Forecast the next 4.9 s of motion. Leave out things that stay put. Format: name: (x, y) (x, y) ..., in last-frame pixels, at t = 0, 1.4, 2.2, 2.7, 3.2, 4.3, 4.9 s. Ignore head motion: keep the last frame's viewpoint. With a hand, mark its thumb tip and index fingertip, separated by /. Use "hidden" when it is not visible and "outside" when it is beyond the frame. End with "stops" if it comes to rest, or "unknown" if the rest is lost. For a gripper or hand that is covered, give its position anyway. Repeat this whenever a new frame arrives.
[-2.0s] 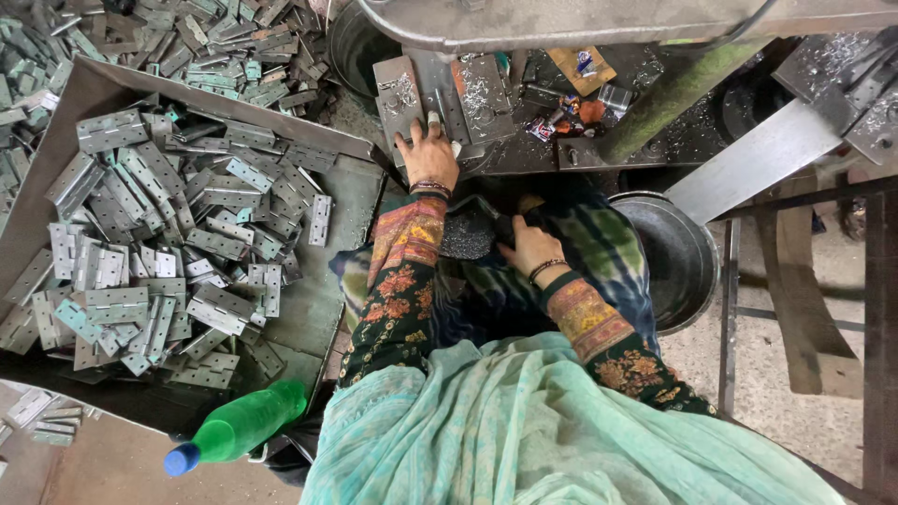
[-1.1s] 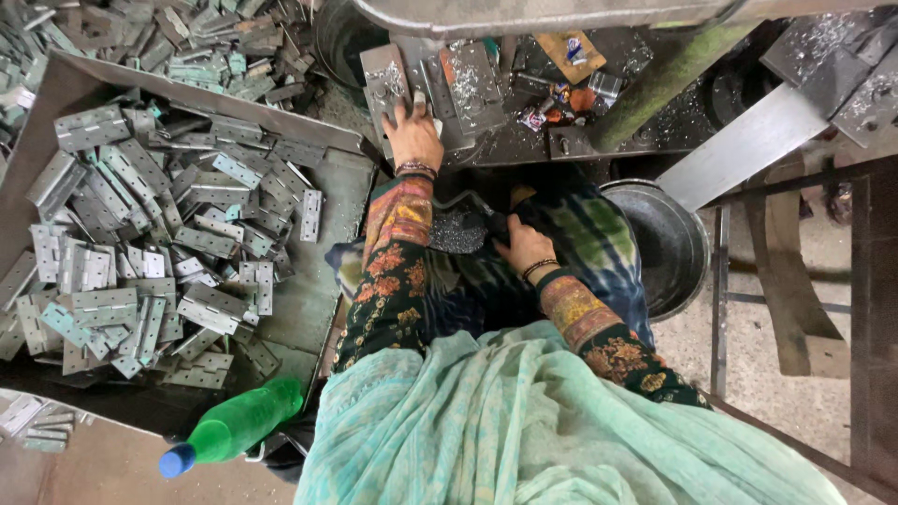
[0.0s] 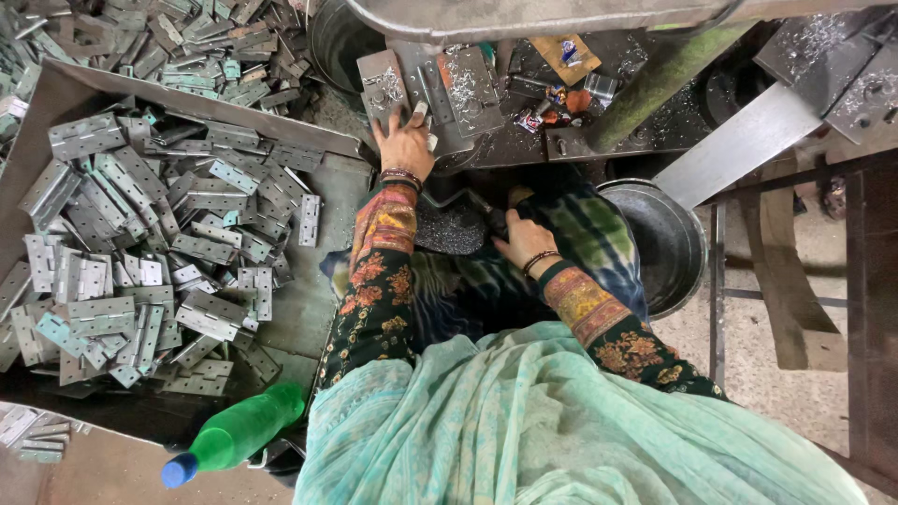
left hand: (419, 149)/(425, 134) (438, 116)/(431, 115) (438, 117)/(430, 105) (439, 128)/(430, 119) (438, 122)/(429, 119) (431, 117)/(423, 105) (432, 117)/(426, 107)

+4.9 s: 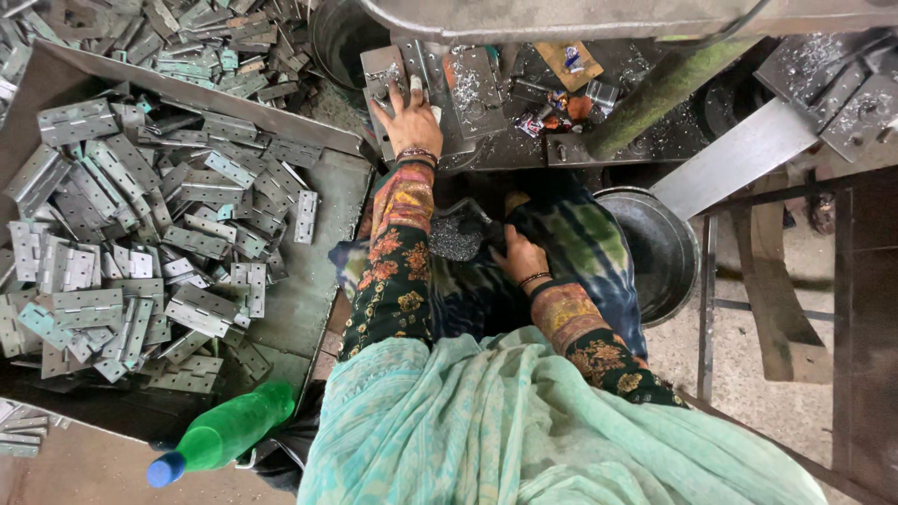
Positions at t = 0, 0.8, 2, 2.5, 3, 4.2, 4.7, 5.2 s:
bent metal lever with black grip: (495, 230) (473, 215) (472, 219) stops
long steel hinge: (420, 67) (399, 72) stops
left hand: (428, 112)/(421, 101) (277, 224)/(264, 214) (299, 234)/(295, 220) (302, 234)/(298, 215) (277, 232)/(258, 218) (423, 155)/(419, 134) (432, 154)/(417, 123) (423, 156)/(418, 126)
right hand: (491, 247)/(508, 224) (499, 243)/(489, 221) stops

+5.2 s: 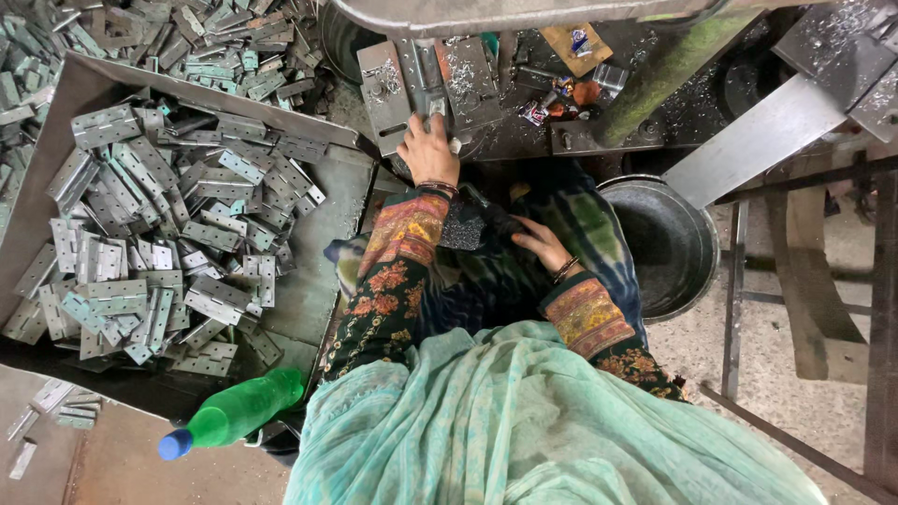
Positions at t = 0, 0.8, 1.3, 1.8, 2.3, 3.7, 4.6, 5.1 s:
bent metal lever with black grip: (492, 213) (492, 212) (492, 210) (490, 209) hidden hidden hidden (470, 206)
left hand: (443, 147)/(437, 118) (448, 143)/(435, 111) (465, 148)/(473, 119) (453, 157)/(442, 120) (445, 145)/(418, 119) (441, 139)/(422, 119) (430, 144)/(409, 119) (439, 142)/(425, 139)
right hand: (516, 236)/(509, 217) (516, 234)/(508, 216) (516, 234)/(509, 216) (517, 228)/(513, 212) (467, 162)/(470, 147) (450, 158)/(455, 147) (462, 155)/(458, 145) (474, 183)/(481, 156)

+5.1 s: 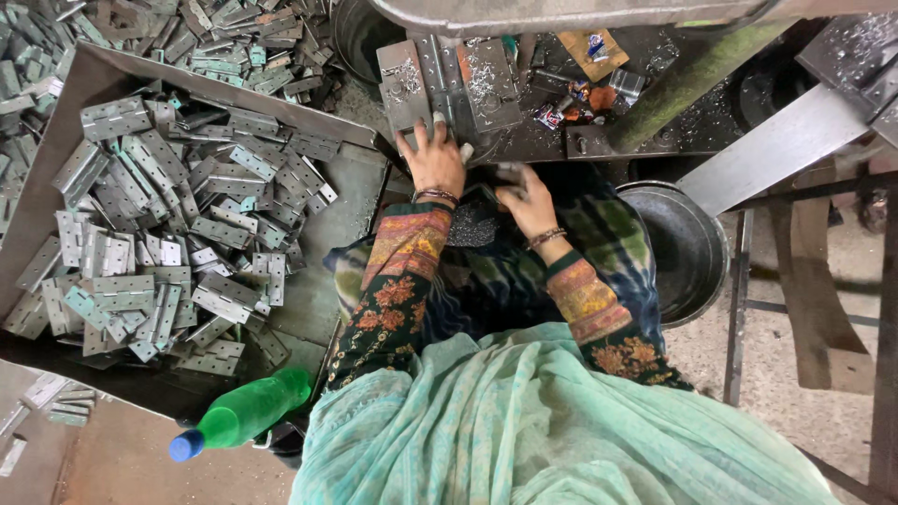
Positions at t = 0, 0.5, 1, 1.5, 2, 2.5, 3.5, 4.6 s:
bent metal lever with black grip: (494, 213) (509, 227) (506, 222) (507, 211) (509, 208) (509, 216) (507, 211) (502, 208)
long steel hinge: (439, 67) (443, 81) (440, 75) (442, 72) (444, 66) (442, 70) (447, 109) (450, 102)
left hand: (463, 149)/(448, 145) (452, 135)/(445, 133) (455, 141)/(452, 140) (451, 128)/(448, 124) (445, 115)/(440, 109) (447, 119)/(442, 103) (457, 163)/(450, 153) (432, 131)/(415, 108)
right hand: (499, 191)/(506, 164) (507, 252)/(521, 217) (504, 246)/(526, 228) (510, 241)/(526, 216) (511, 238)/(528, 211) (510, 243)/(525, 212) (507, 237)/(524, 209) (500, 127)/(504, 113)

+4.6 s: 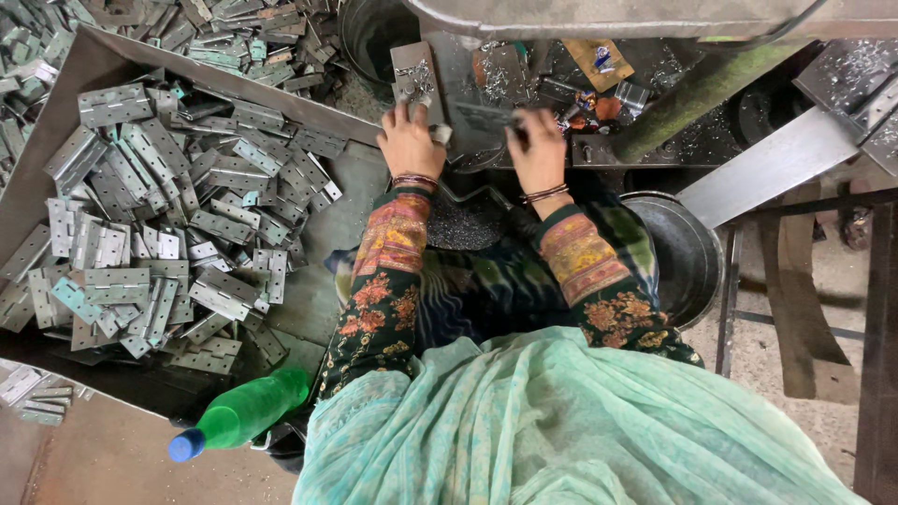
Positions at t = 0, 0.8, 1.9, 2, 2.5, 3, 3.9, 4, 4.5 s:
bent metal lever with black grip: (511, 212) (513, 213) (517, 214) (519, 219) (516, 219) (518, 220) (508, 214) (506, 213) (489, 197)
long steel hinge: (463, 105) (460, 102) (458, 77) (458, 78) (458, 77) (455, 69) (438, 50) stops
left hand: (445, 133)/(429, 109) (460, 141)/(456, 125) (451, 115)/(449, 97) (450, 106)/(449, 90) (455, 129)/(454, 109) (455, 116)/(452, 94) (350, 154)/(330, 139) (335, 193)/(315, 178) (269, 198)/(242, 184)
right hand: (513, 132)/(518, 119) (515, 243)/(528, 204) (519, 242)/(533, 210) (520, 246)/(534, 215) (513, 241)/(528, 210) (517, 247)/(532, 213) (540, 240)/(529, 211) (539, 241)/(527, 213) (523, 227)/(507, 197)

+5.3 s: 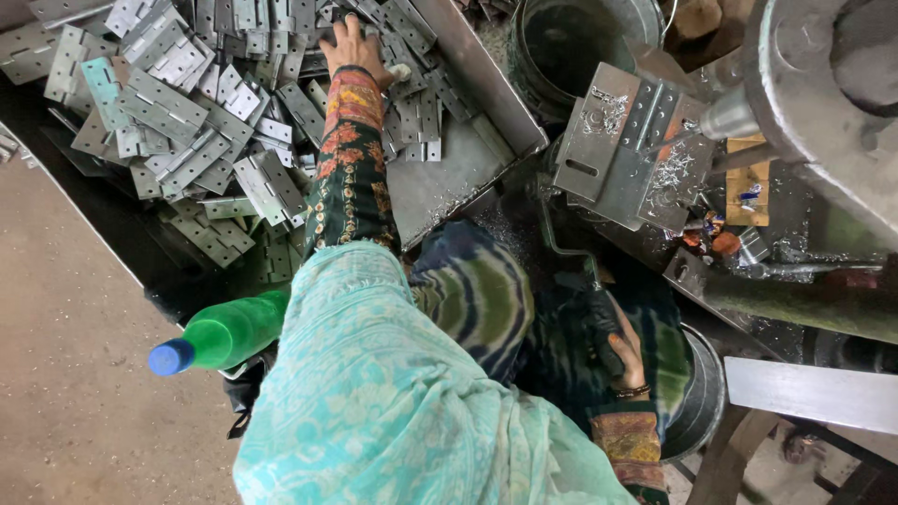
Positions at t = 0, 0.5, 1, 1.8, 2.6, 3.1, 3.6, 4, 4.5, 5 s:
bent metal lever with black grip: (596, 290) (598, 305) (594, 313) (586, 315) (586, 321) (569, 316) (575, 307) (563, 316) (566, 318) (562, 327)
long steel hinge: (650, 115) (650, 115) (650, 115) (650, 115) (619, 152) (611, 148) stops
left hand: (402, 72)/(370, 41) (428, 136)/(403, 97) (424, 184)/(408, 152) (442, 171)/(451, 154) (579, 231)/(593, 214) (576, 219)/(576, 211) (581, 216)/(579, 208) (578, 216)/(580, 202) (587, 199)/(586, 187) (585, 197)/(587, 183)
right hand: (613, 338)/(606, 295) (619, 347)/(608, 303) (616, 361)/(603, 316) (605, 360)/(595, 320) (599, 360)/(594, 329) (551, 340)/(584, 319) (558, 333)/(586, 325) (546, 338)/(576, 326) stops

